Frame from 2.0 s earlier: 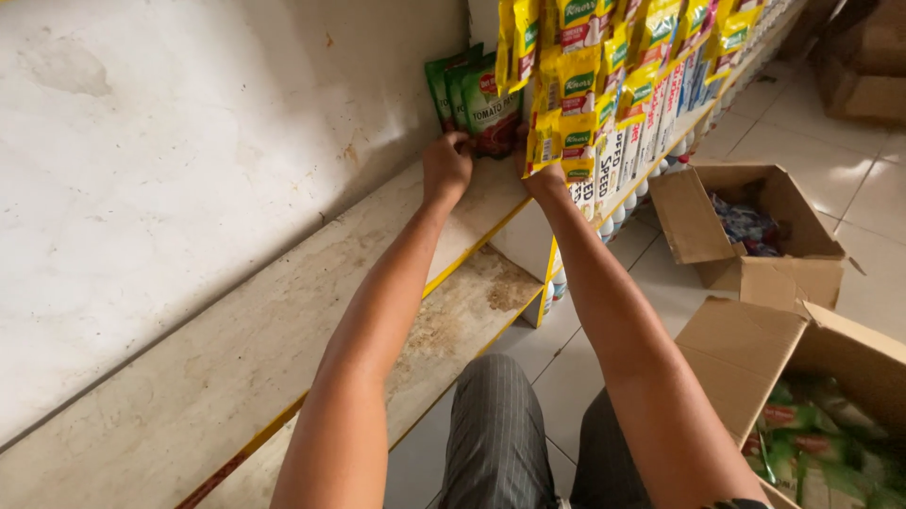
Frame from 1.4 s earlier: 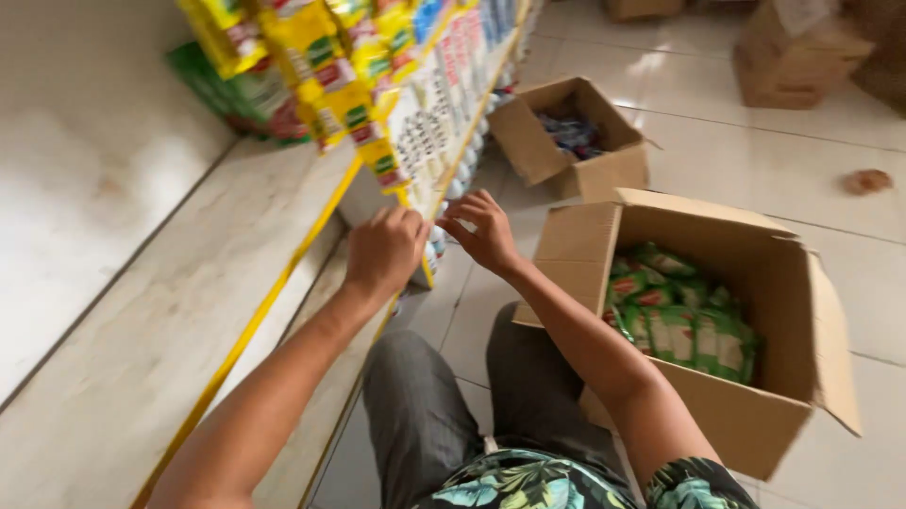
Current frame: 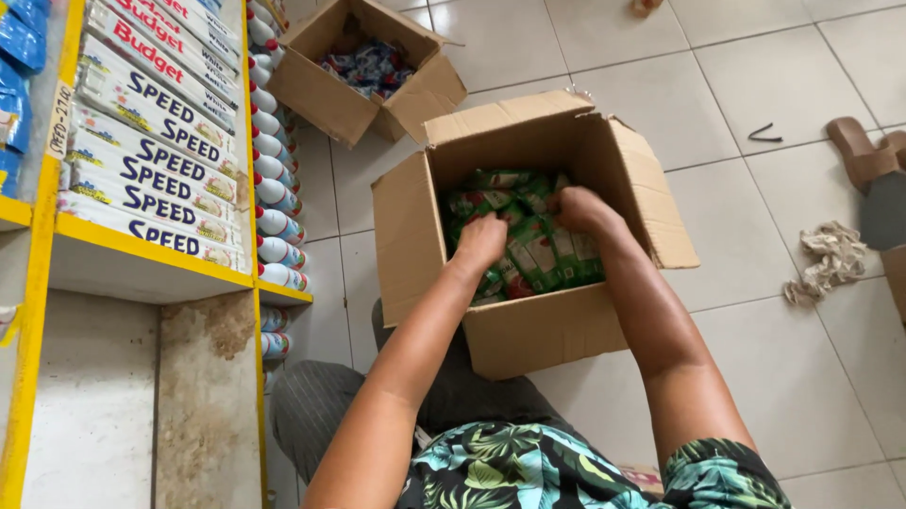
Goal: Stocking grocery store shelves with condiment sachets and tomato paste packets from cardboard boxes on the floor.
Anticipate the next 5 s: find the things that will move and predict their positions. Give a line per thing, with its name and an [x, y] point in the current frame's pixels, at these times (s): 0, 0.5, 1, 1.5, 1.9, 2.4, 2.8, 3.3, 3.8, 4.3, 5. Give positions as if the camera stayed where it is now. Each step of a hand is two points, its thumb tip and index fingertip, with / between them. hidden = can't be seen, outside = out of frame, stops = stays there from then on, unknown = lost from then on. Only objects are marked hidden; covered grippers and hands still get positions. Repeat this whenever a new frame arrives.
green tomato paste pouch: [566, 243] [565, 229] [532, 194] [530, 177] [523, 179] [225, 319] outside outside outside outside outside
left hand: [494, 240]/[498, 235] [500, 222]/[502, 219] [522, 188]/[529, 194] [511, 184]/[512, 182] [497, 189]/[497, 181] [169, 382]/[158, 369] outside outside outside outside outside
right hand: [557, 227]/[551, 213] [560, 207]/[554, 200] [563, 162]/[554, 152] [558, 185]/[557, 182] [546, 183]/[535, 174] [268, 267]/[255, 267] outside [1, 256]/[5, 253] [60, 220]/[21, 200] outside [68, 267]/[56, 256]

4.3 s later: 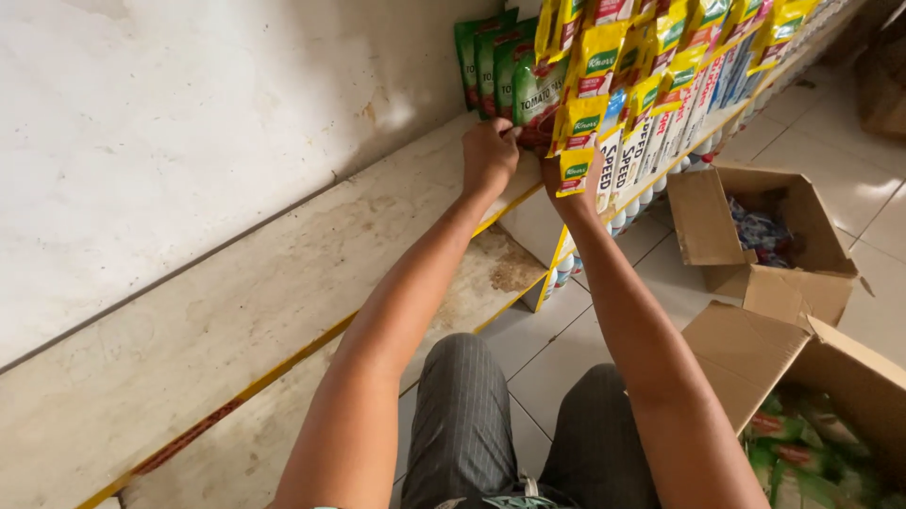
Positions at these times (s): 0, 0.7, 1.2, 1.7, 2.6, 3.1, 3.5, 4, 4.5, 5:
green tomato paste pouch: hidden hidden hidden [802, 474] [863, 468] outside outside outside [538, 215] [433, 110]
left hand: [515, 127]/[513, 129] [525, 144]/[517, 133] [708, 308]/[696, 304] [812, 427]/[810, 425] [850, 437]/[829, 448] [849, 416]/[848, 419] [839, 399]/[837, 404] [857, 329]/[860, 324] [472, 215]/[470, 212] [404, 137]/[403, 135]
right hand: [546, 144]/[556, 128] [601, 193]/[612, 185] [787, 333]/[788, 329] [802, 458]/[806, 451] [826, 483]/[841, 470] outside outside/[901, 437] [897, 371]/[891, 366] [552, 203]/[545, 199] [459, 133]/[463, 104]

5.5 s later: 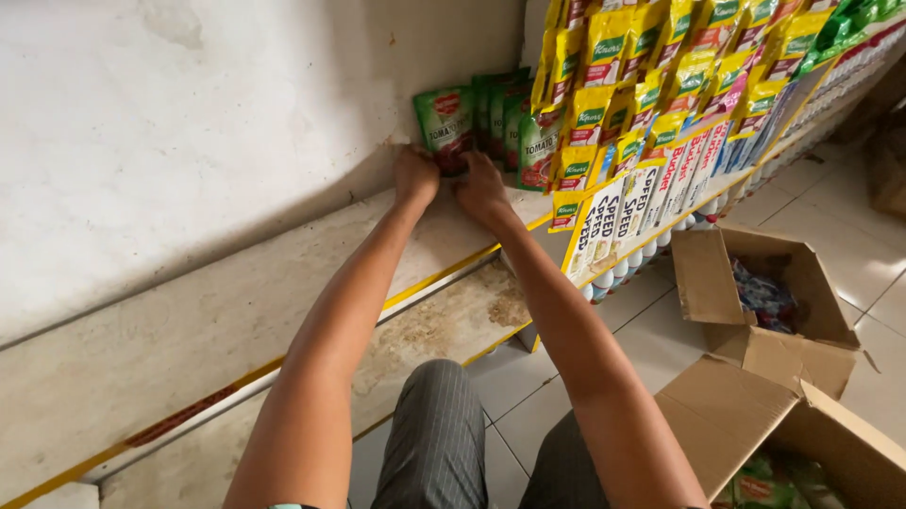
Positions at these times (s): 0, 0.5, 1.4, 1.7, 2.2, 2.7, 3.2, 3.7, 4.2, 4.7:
green tomato paste pouch: [447, 130] [459, 121] [482, 114] stops
green tomato paste pouch: hidden hidden outside outside outside outside outside outside outside [837, 372]
left hand: [426, 155]/[425, 154] [429, 151]/[427, 150] [425, 149]/[421, 151] [463, 195]/[465, 207] [703, 298]/[705, 327] [822, 462]/[805, 470] outside/[791, 506] [850, 505]/outside [821, 485]/[828, 480] [761, 367]/[754, 356]
right hand: [458, 181]/[462, 154] [452, 184]/[464, 155] [458, 184]/[468, 162] [503, 240]/[498, 244] [766, 360]/[746, 356] [844, 492]/[837, 489] outside outside outside [826, 400]/[827, 390]

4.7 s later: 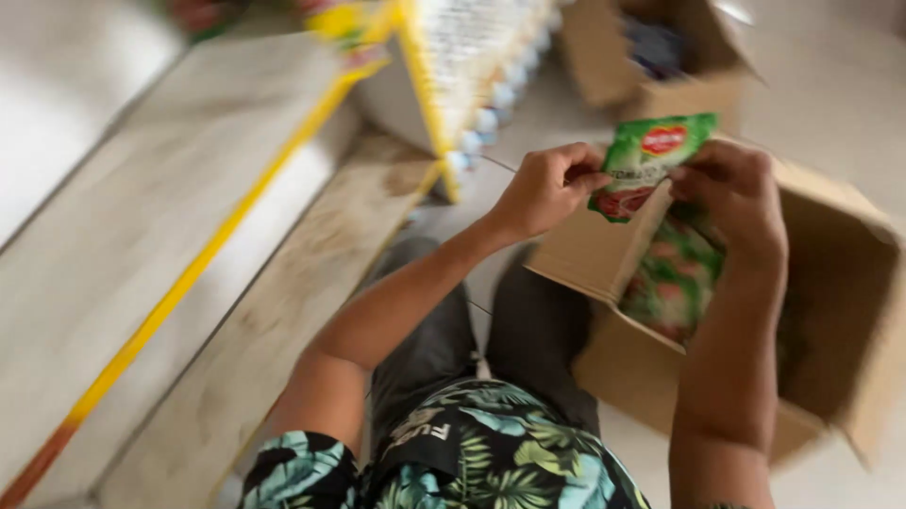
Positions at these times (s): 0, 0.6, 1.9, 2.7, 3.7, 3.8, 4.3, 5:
green tomato paste pouch: [648, 165] [200, 81] [192, 24] [209, 29] hidden hidden hidden hidden
left hand: [604, 176]/[598, 166] [172, 124]/[157, 131] [207, 72]/[193, 72] [213, 73]/[200, 75] [528, 189]/[504, 202] [576, 203]/[563, 207] [697, 287]/[715, 287] [718, 289]/[716, 282]
right hand: [672, 180]/[672, 170] [248, 68]/[248, 65] [227, 125]/[230, 69] [234, 129]/[241, 77] [533, 209]/[529, 201] [596, 216]/[593, 209] [682, 304]/[691, 302] [764, 284]/[762, 281]

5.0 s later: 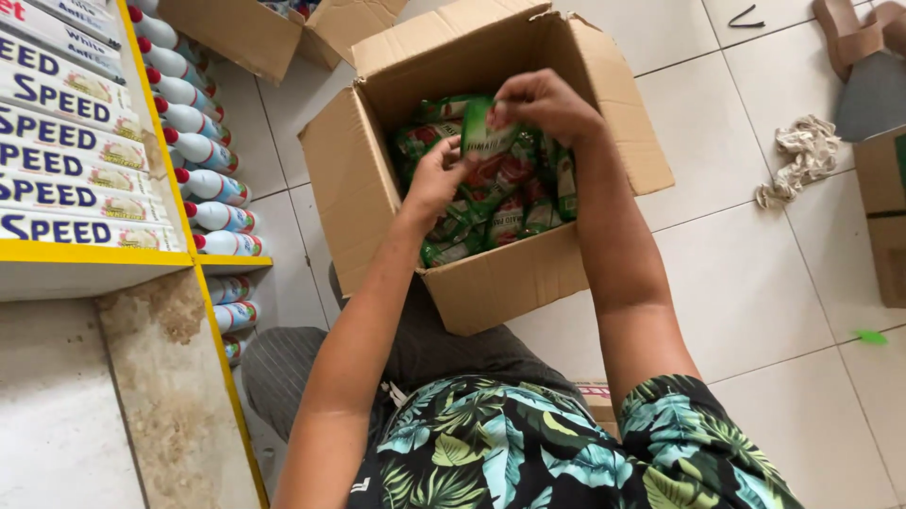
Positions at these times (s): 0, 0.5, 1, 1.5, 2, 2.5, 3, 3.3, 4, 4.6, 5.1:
green tomato paste pouch: [490, 141] [457, 111] [461, 104] [239, 214] outside outside outside outside outside outside outside
left hand: [476, 152]/[475, 142] [433, 128]/[439, 129] [433, 131]/[430, 127] [129, 367]/[107, 365] outside outside outside outside outside [256, 262]/[269, 279] [439, 126]/[434, 114]
right hand: [498, 121]/[496, 119] [485, 123]/[484, 124] [484, 120]/[489, 117] [202, 234]/[167, 237] outside outside outside outside outside [237, 257]/[216, 247] [436, 163]/[444, 160]

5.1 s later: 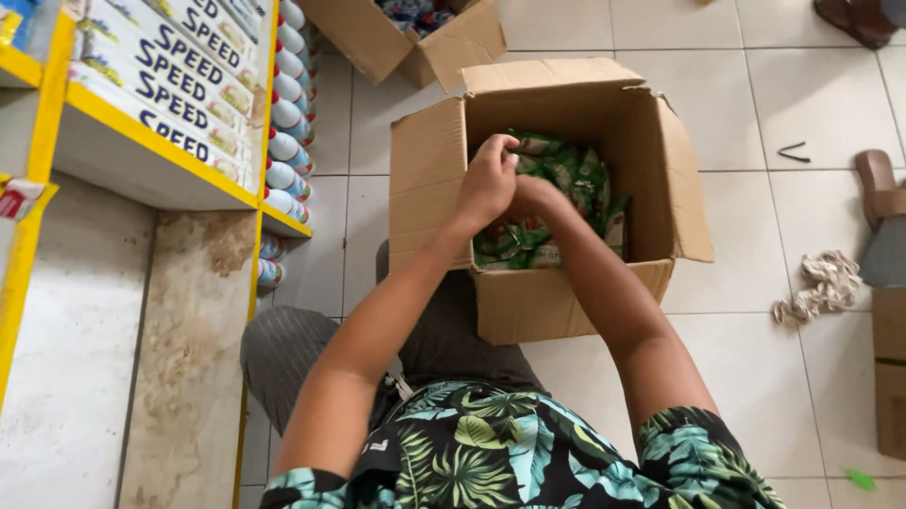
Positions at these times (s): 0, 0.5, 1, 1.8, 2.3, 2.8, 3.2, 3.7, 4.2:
green tomato paste pouch: hidden [529, 152] [545, 125] [546, 135] [421, 160] outside outside outside outside
left hand: [513, 153]/[512, 143] [517, 144]/[506, 126] [522, 143]/[519, 142] [512, 147]/[517, 154] [390, 187]/[386, 174] outside outside outside outside
right hand: [496, 187]/[503, 187] [549, 165]/[555, 168] [561, 151]/[552, 147] [562, 161]/[566, 165] [454, 141]/[452, 132] [10, 268]/outside outside outside outside

